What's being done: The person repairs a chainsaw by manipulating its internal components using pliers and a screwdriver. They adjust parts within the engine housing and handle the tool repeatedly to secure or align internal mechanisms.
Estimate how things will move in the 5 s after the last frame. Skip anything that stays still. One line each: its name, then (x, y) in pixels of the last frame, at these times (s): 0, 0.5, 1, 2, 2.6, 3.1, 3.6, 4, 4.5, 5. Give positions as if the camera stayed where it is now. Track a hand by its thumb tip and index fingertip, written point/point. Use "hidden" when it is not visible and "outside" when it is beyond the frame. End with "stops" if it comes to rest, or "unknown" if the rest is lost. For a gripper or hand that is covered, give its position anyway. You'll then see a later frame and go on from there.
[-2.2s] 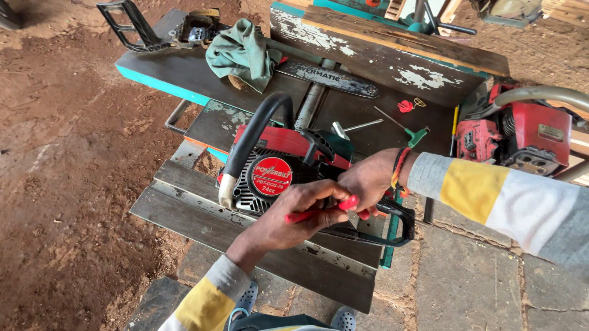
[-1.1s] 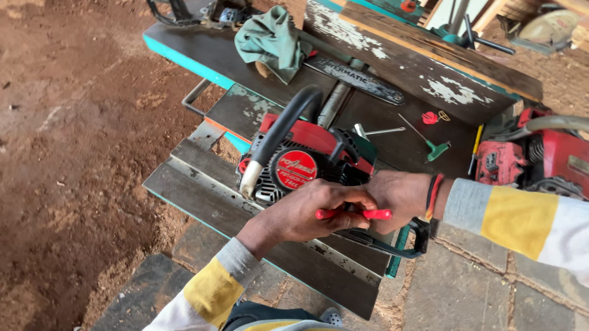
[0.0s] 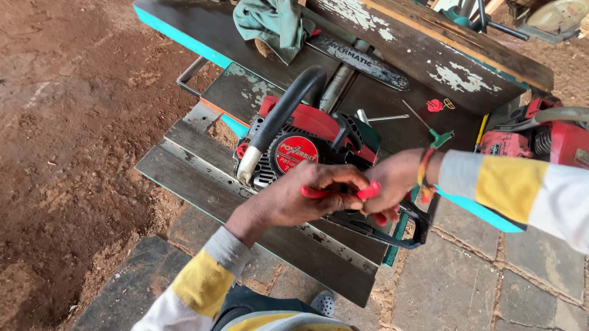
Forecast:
red-handled pliers: (345, 193) (352, 208) (341, 184) (329, 186) (333, 191) (339, 201) (360, 201) (366, 222) (346, 222) (372, 223)
left hand: (360, 209)/(373, 190) (362, 225)/(372, 205) (353, 197)/(360, 185) (349, 198)/(350, 184) (348, 199)/(351, 183) (355, 208)/(365, 197) (377, 203)/(391, 183) (382, 191)/(395, 205) (360, 280)/(332, 179) (371, 280)/(407, 241)
right hand: (370, 215)/(383, 219) (365, 216)/(362, 207) (371, 213)/(369, 218) (379, 217)/(368, 210) (375, 220)/(377, 224) (384, 211)/(392, 206) (359, 217)/(372, 218) (360, 205)/(368, 217) (360, 217)/(371, 217) (372, 222)/(362, 219)

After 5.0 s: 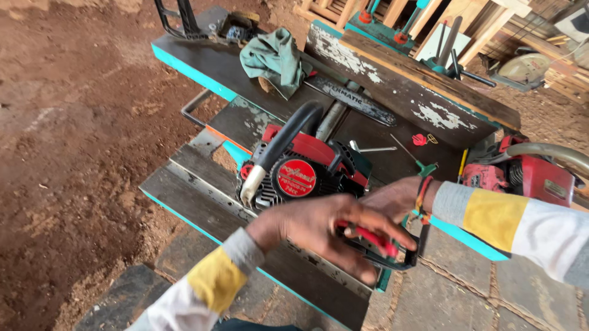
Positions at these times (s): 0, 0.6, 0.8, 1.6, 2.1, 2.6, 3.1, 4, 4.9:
red-handled pliers: (366, 236) (367, 213) (373, 224) (358, 212) (342, 216) (334, 213) (364, 219) (366, 217) (351, 172)
left hand: (368, 283)/(400, 248) (352, 212)/(370, 214) (370, 198)/(384, 199) (371, 223)/(387, 212) (361, 232)/(372, 219) (365, 209)/(369, 223) (358, 200)/(380, 219) (355, 197)/(382, 207) (330, 143)/(364, 142)
right hand: (365, 238)/(356, 236) (377, 225)/(371, 221) (370, 227)/(363, 220) (376, 233)/(360, 226) (361, 242)/(352, 234) (355, 242)/(346, 224) (365, 230)/(367, 220) (371, 239)/(366, 224) (369, 193)/(361, 171)

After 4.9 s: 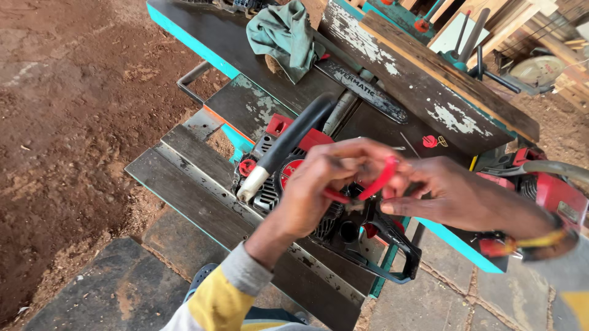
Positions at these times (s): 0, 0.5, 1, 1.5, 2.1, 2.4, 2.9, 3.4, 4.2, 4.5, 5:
red-handled pliers: (361, 191) (454, 192) (499, 307) outside outside outside outside outside outside outside (370, 294)
red and black Powerbilt chainsaw: (299, 161) (299, 161) (313, 191) (302, 174) (294, 187) (295, 181) (300, 181) (297, 187) (299, 184) (297, 188) (298, 192)
left hand: (342, 162)/(380, 162) (424, 165)/(416, 153) (380, 199)/(336, 228) (375, 211)/(321, 229) (316, 264)/(334, 217) (320, 266)/(332, 215) (310, 250)/(319, 213) (328, 222)/(327, 207) (327, 228)/(328, 213) (330, 227)/(326, 209) (332, 230)/(329, 210)
right hand: (379, 214)/(370, 186) (414, 204)/(463, 156) (482, 291)/(522, 272) outside outside outside outside outside outside outside (347, 278)/(397, 307)

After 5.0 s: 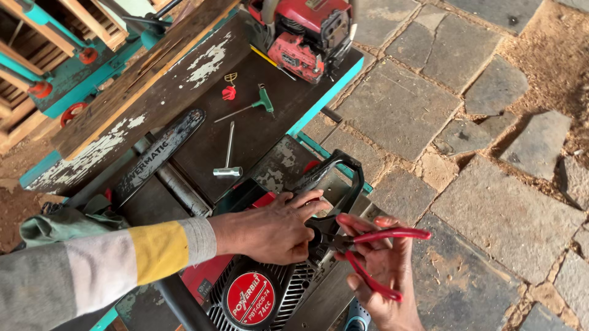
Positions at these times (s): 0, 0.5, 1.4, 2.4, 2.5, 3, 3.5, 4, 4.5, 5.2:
red-handled pliers: (366, 251) (390, 253) (386, 259) (354, 246) (355, 245) (365, 240) (360, 237) (354, 227) (362, 223) (361, 220)
left hand: (303, 251)/(282, 247) (319, 256)/(284, 256) (298, 246)/(294, 241) (292, 239)/(303, 243) (292, 239)/(301, 242) (291, 239)/(300, 240) (295, 243)/(295, 238) (298, 244)/(303, 236) (296, 242)/(291, 232) (299, 242)/(301, 232)
right hand: (349, 279)/(379, 218) (389, 272)/(397, 216) (377, 281)/(393, 225) (342, 263)/(356, 222) (344, 262)/(357, 225) (354, 257)/(363, 222) (347, 250)/(356, 219) (349, 238)/(352, 213) (354, 227)/(362, 208) (354, 227)/(359, 204)

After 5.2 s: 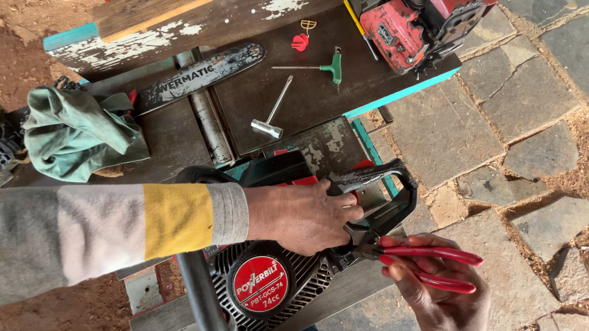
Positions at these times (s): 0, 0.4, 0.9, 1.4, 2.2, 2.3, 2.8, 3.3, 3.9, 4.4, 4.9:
red-handled pliers: (410, 259) (407, 255) (408, 264) (404, 252) (400, 260) (401, 263) (419, 294) (402, 279) (458, 293) (434, 284) (441, 329)
red and black Powerbilt chainsaw: (278, 255) (278, 256) (275, 258) (278, 256) (276, 253) (276, 253) (274, 256) (276, 259) (272, 263) (272, 251) (260, 251)
left hand: (324, 246)/(328, 234) (322, 247)/(328, 235) (318, 248)/(338, 235) (322, 244)/(339, 238) (312, 233)/(337, 240) (312, 233)/(336, 241) (312, 239)/(332, 241) (314, 244)/(327, 242) (348, 293)/(300, 254) (324, 292)/(317, 223) (317, 277)/(303, 221)
right hand: (401, 265)/(411, 239) (438, 249)/(449, 221) (431, 250)/(470, 251) (439, 238)/(434, 239) (424, 279)/(441, 257) (424, 285)/(448, 254) (448, 311)/(489, 304) (443, 280)/(468, 280) (545, 290)/(518, 271) (486, 295)/(537, 273) outside/(538, 324)

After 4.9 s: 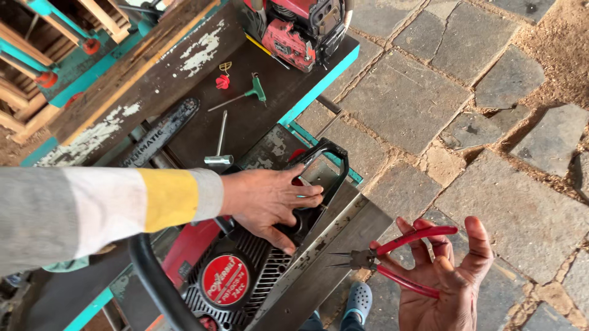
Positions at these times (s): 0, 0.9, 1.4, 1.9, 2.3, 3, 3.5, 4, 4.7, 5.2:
red-handled pliers: (396, 258) (373, 229) (401, 239) (426, 256) (414, 261) (394, 246) (361, 231) (353, 225) (334, 199) (315, 186)
red and black Powerbilt chainsaw: (241, 253) (244, 249) (252, 251) (250, 253) (253, 250) (251, 251) (260, 253) (252, 251) stops
left hand: (290, 257)/(276, 219) (318, 255)/(293, 253) (316, 254)/(285, 237) (313, 253)/(271, 230) (323, 251)/(282, 230) (299, 238)/(288, 228) (299, 240)/(277, 236) (295, 241)/(282, 244) (298, 239)/(298, 237) (297, 238)/(302, 233)
right hand: (434, 254)/(474, 224) (422, 217)/(435, 193) (450, 228)/(456, 202) (457, 253)/(476, 212) (442, 253)/(455, 214) (413, 253)/(444, 202) (358, 233)/(408, 185) (360, 221)/(391, 186) (339, 187)/(339, 154) (307, 186)/(300, 148)

